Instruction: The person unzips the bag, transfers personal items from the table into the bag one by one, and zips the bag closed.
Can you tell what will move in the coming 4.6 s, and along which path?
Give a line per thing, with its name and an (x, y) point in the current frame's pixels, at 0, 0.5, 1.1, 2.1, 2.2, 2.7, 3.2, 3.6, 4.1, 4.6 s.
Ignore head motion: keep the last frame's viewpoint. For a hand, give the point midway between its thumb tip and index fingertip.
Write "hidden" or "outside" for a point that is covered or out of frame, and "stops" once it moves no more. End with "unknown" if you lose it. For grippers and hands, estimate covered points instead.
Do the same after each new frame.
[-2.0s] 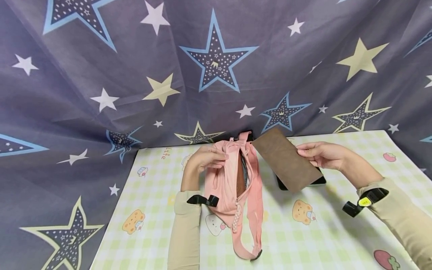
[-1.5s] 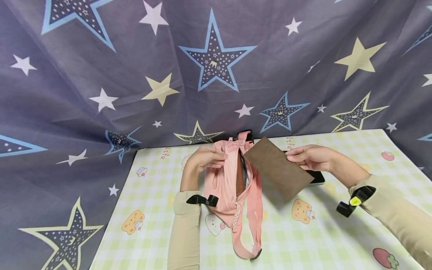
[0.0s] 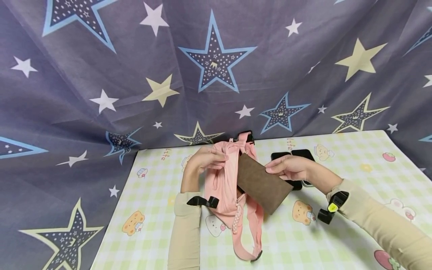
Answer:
brown leather notebook: (262, 183) (259, 184) (258, 185) (258, 182) (257, 182) (253, 178) (252, 177) stops

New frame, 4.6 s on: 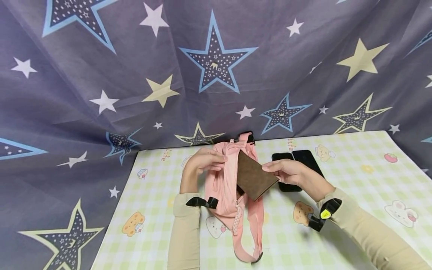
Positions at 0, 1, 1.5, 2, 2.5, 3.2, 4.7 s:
brown leather notebook: (253, 175) (249, 178) (248, 180) (247, 178) (246, 179) (245, 178) (243, 181)
right hand: (256, 169) (251, 169) (252, 176) (248, 174) (250, 178) (248, 176) (245, 183)

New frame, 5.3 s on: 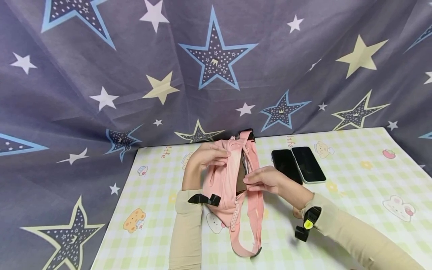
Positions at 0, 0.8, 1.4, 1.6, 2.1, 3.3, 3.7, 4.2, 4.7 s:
left hand: (223, 154) (224, 154) (224, 154) (223, 154) (224, 154) (224, 156) (225, 156) (225, 152) (224, 141)
right hand: (239, 179) (238, 179) (234, 182) (234, 183) (235, 184) (235, 187) (236, 187) (242, 192) (236, 196)

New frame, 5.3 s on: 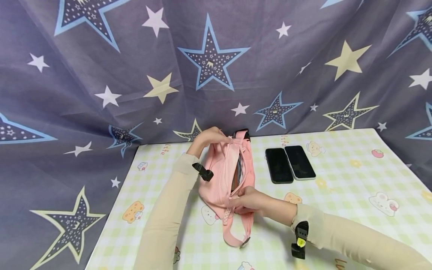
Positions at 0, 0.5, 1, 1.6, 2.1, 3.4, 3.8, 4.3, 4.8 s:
pink waist bag: (225, 178) (225, 177) (225, 177) (225, 177) (227, 174) (239, 157) (239, 157) (242, 157) (236, 152)
left hand: (225, 143) (223, 144) (220, 143) (221, 143) (219, 137) (202, 148) (205, 137) (203, 141) (196, 143)
right hand: (228, 200) (228, 199) (223, 196) (227, 190) (236, 190) (260, 143) (262, 144) (272, 151) (270, 140)

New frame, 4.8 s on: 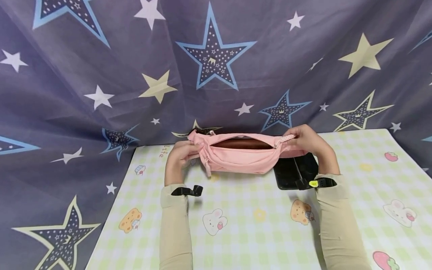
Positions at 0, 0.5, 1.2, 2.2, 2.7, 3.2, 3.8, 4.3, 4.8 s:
pink waist bag: (240, 155) (238, 157) (237, 157) (237, 157) (236, 157) (235, 157) (231, 158) (243, 161) (243, 161)
left hand: (197, 145) (196, 146) (183, 131) (274, 140) (273, 143) (268, 142) (262, 139) (257, 141) (250, 147)
right hand: (276, 143) (270, 146) (268, 144) (272, 144) (269, 142) (269, 143) (264, 148) stops

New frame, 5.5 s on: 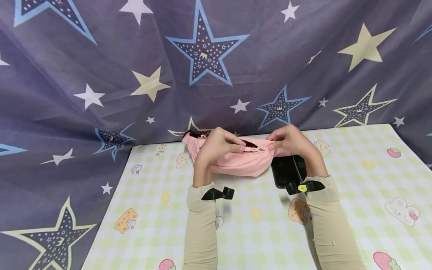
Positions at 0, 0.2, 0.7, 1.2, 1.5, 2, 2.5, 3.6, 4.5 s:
left hand: (238, 147) (236, 146) (223, 142) (209, 141) (211, 139) (212, 138) (209, 137) (195, 139) (211, 141)
right hand: (260, 145) (261, 144) (262, 145) (261, 145) (255, 144) (251, 151) stops

